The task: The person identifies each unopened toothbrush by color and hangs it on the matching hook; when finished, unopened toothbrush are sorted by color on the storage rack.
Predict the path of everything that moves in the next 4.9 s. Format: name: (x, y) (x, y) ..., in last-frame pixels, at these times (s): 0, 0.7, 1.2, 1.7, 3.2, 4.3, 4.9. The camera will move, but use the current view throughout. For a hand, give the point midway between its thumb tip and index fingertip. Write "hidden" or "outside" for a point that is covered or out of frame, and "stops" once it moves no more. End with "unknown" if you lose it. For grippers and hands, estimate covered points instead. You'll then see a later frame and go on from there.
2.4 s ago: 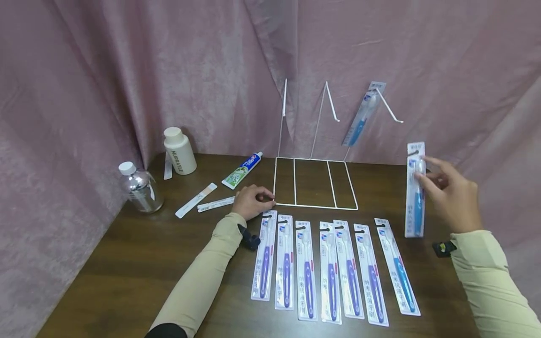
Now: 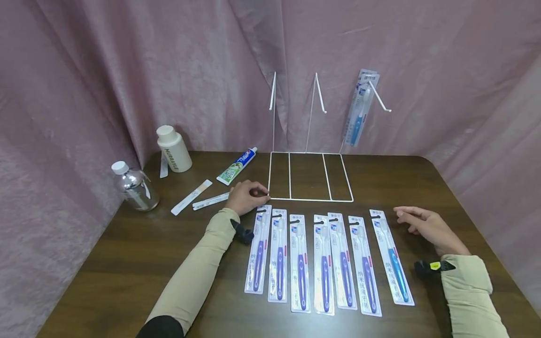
packaged blue toothbrush: (391, 257) (392, 258) (395, 246) (392, 155) (360, 111) stops
packaged purple toothbrush: (364, 266) (364, 266) (364, 266) (364, 266) (364, 266) (366, 256) (333, 155)
right hand: (392, 212) (379, 225) (384, 211) (398, 133) (362, 211) (356, 222) (335, 133)

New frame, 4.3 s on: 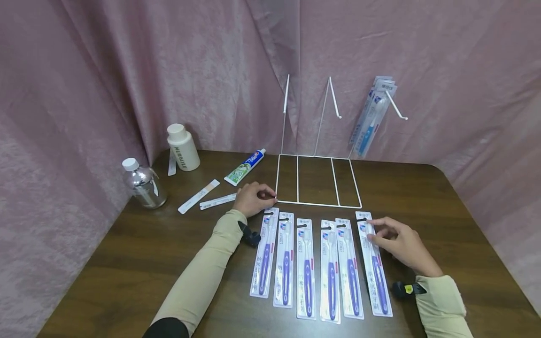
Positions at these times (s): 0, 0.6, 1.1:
packaged purple toothbrush: (374, 264) (346, 161) (329, 143)
right hand: (364, 228) (348, 138) (332, 122)

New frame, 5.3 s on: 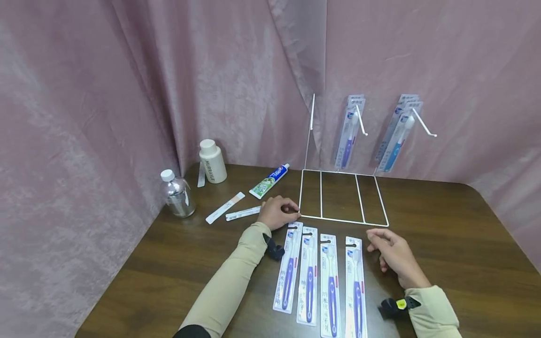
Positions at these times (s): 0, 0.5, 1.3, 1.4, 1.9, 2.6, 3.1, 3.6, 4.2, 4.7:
packaged purple toothbrush: (356, 290) (355, 288) (359, 287) (360, 285) (382, 192) (353, 156) (348, 139) stops
packaged purple toothbrush: (330, 286) (330, 286) (330, 286) (330, 286) (330, 286) (330, 286) (330, 286) (331, 286) (335, 283) (366, 207)
right hand: (364, 232) (352, 252) (354, 253) (353, 249) (385, 171) (356, 133) (356, 139) (330, 246) (330, 246) (370, 180)

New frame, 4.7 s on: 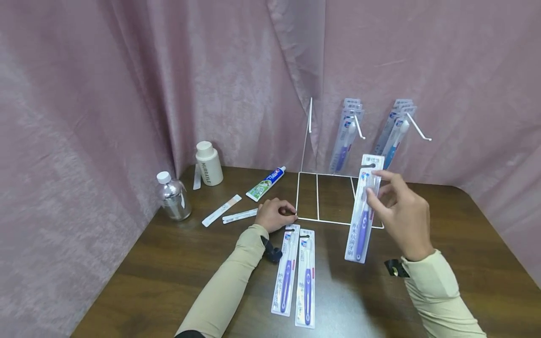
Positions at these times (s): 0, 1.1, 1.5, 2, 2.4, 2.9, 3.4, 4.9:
packaged purple toothbrush: (364, 209) (348, 151) (348, 147) (348, 147) (348, 147) (348, 147) (348, 147) hidden
packaged purple toothbrush: (305, 278) (305, 278) (305, 278) (305, 277) (305, 278) (335, 233) (358, 180) (346, 154)
right hand: (368, 183) (353, 133) (339, 181) (307, 242) (304, 246) (337, 206) (365, 154) (290, 239)

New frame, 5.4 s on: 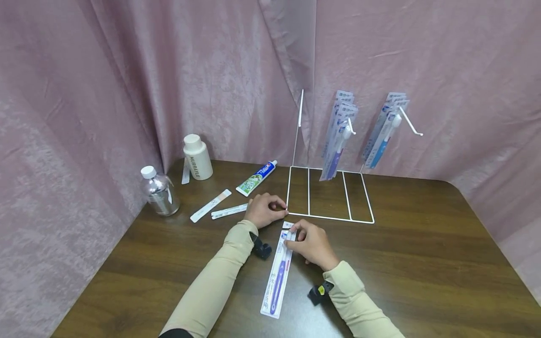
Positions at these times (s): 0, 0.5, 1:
packaged purple toothbrush: (278, 270) (312, 249) (351, 178)
right hand: (287, 237) (316, 218) (357, 156)

